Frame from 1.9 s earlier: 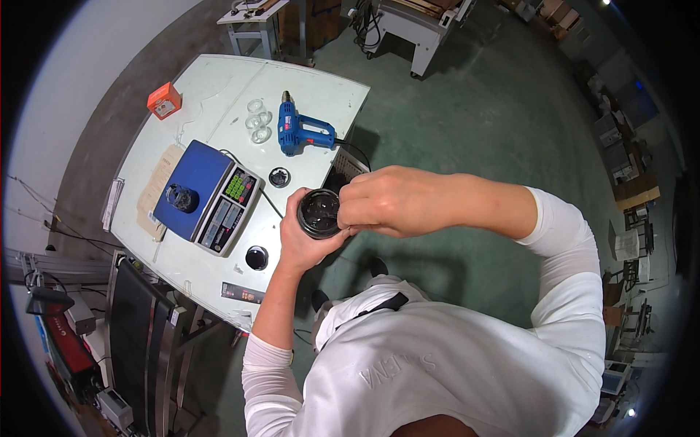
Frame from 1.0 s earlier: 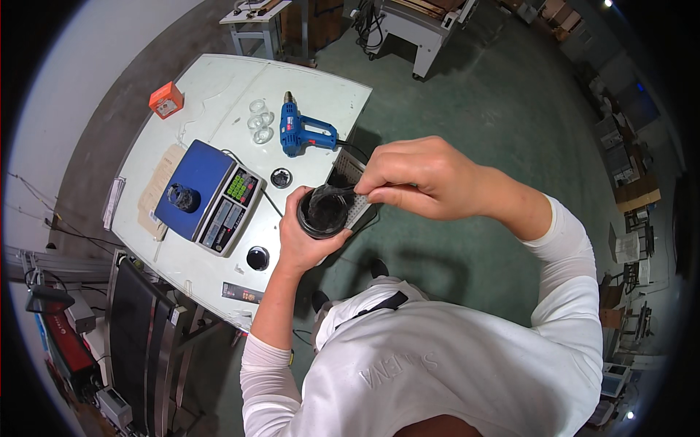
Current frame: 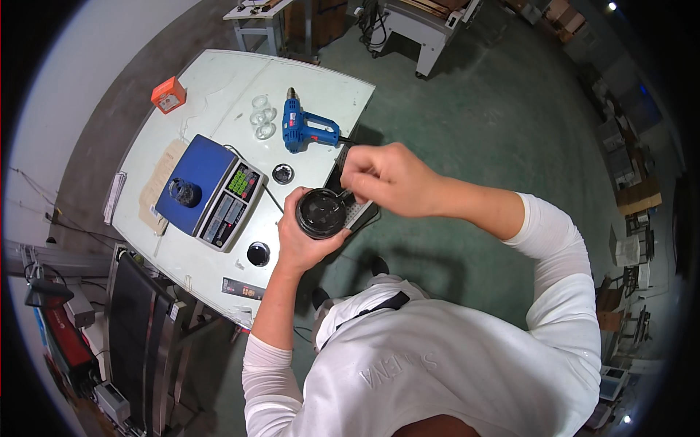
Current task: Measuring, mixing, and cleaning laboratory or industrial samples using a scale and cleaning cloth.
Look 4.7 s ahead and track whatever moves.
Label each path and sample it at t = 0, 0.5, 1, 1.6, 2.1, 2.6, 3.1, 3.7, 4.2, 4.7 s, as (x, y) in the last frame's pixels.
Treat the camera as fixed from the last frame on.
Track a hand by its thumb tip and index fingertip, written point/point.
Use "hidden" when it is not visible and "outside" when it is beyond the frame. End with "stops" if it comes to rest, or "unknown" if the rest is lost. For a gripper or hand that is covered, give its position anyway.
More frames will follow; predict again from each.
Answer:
large jar of black paste: (320, 214) (312, 215) (300, 222) (196, 243) (160, 218) (158, 204) (159, 198) stops
small metal spoon: (341, 196) (335, 190) (304, 219) (180, 236) (143, 197) (148, 183) (154, 178) (163, 176) stops
left hand: (346, 230)/(307, 188) (340, 230)/(297, 191) (327, 236)/(284, 196) (220, 249)/(179, 227) (180, 217)/(149, 209) (172, 208)/(148, 195) (171, 206)/(152, 188) (170, 204)/(153, 183) stops
right hand: (347, 180)/(352, 185) (354, 182)/(353, 179) (331, 229)/(323, 220) (192, 232)/(187, 225) (146, 192)/(146, 188) (153, 176)/(153, 174) (159, 172)/(159, 171) (166, 171)/(166, 169) (168, 169)/(169, 168) (168, 175)/(169, 173)

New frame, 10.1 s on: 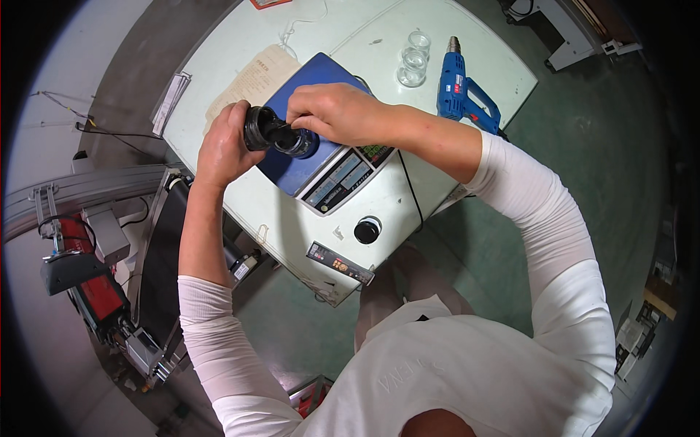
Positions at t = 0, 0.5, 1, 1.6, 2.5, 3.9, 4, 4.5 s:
right hand: (297, 126)/(297, 121) (294, 119)/(293, 114) (289, 120)/(290, 117) (304, 118)/(304, 113) (294, 125)/(295, 121) (290, 115)/(293, 111) (294, 116)/(294, 112) (281, 117)/(280, 119)

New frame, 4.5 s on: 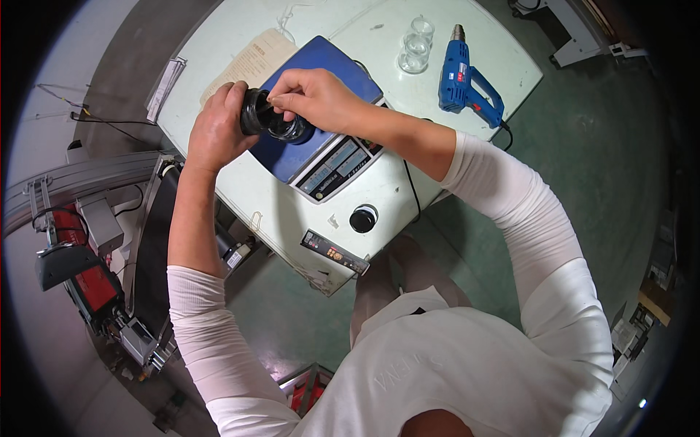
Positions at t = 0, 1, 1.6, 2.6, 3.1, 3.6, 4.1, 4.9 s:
small metal spoon: (267, 106) (288, 111) (289, 108) (290, 110) (287, 105) (289, 105) (289, 103) (268, 95)
right hand: (274, 101)/(273, 103) (298, 109)/(298, 104) (302, 104)/(303, 100) (301, 109)/(302, 104) (303, 105)/(305, 99) (304, 106)/(305, 99) (305, 101)/(304, 96) (288, 91)/(286, 85)

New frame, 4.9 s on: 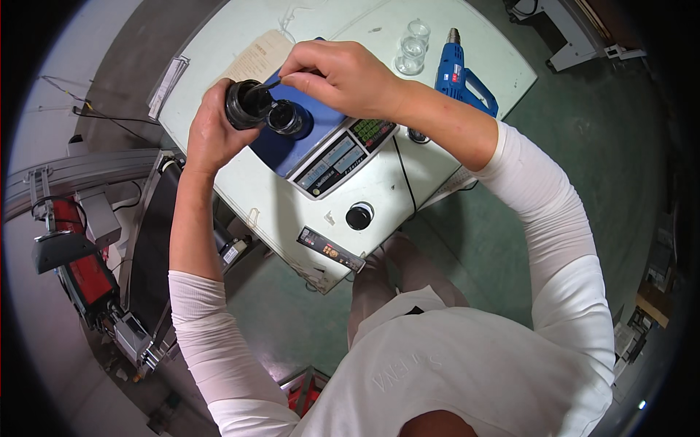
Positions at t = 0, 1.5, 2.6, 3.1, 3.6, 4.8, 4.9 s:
large jar of black paste: (247, 105) (212, 151) (445, 200) (423, 171) (419, 169) (452, 185) (452, 185)
small metal spoon: (270, 85) (180, 142) (452, 193) (431, 171) hidden hidden hidden
left hand: (259, 120)/(237, 82) (232, 170)/(206, 133) (461, 211)/(438, 190) (433, 180)/(424, 163) (424, 179)/(420, 160) (455, 251)/(434, 238) (437, 261)/(419, 250)
right hand: (290, 82)/(287, 76) (343, 109)/(333, 82) (471, 273)/(471, 271) (436, 256)/(436, 254) (436, 243)/(436, 240) (485, 248)/(484, 245) (475, 249)/(474, 245)

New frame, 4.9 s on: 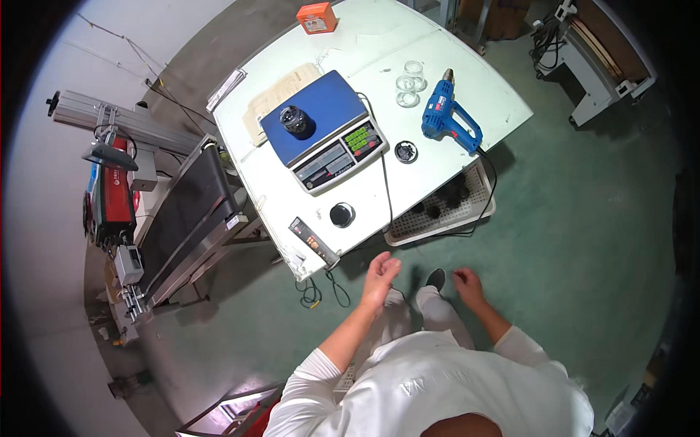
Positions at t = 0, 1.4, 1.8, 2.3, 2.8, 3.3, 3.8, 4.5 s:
left hand: (400, 262)/(390, 255) (227, 338)/(240, 295) (255, 396)/(256, 376) (277, 436)/(274, 425) (242, 434)/(242, 424) (223, 434)/(225, 428) (166, 411)/(166, 407) (174, 402)/(179, 400)
right hand: (455, 275)/(455, 272) (392, 256)/(392, 255) (334, 299)/(336, 298) (279, 349)/(281, 348) (239, 360)/(243, 360) (204, 376)/(207, 376) (173, 360)/(176, 361) (145, 361)/(147, 360)

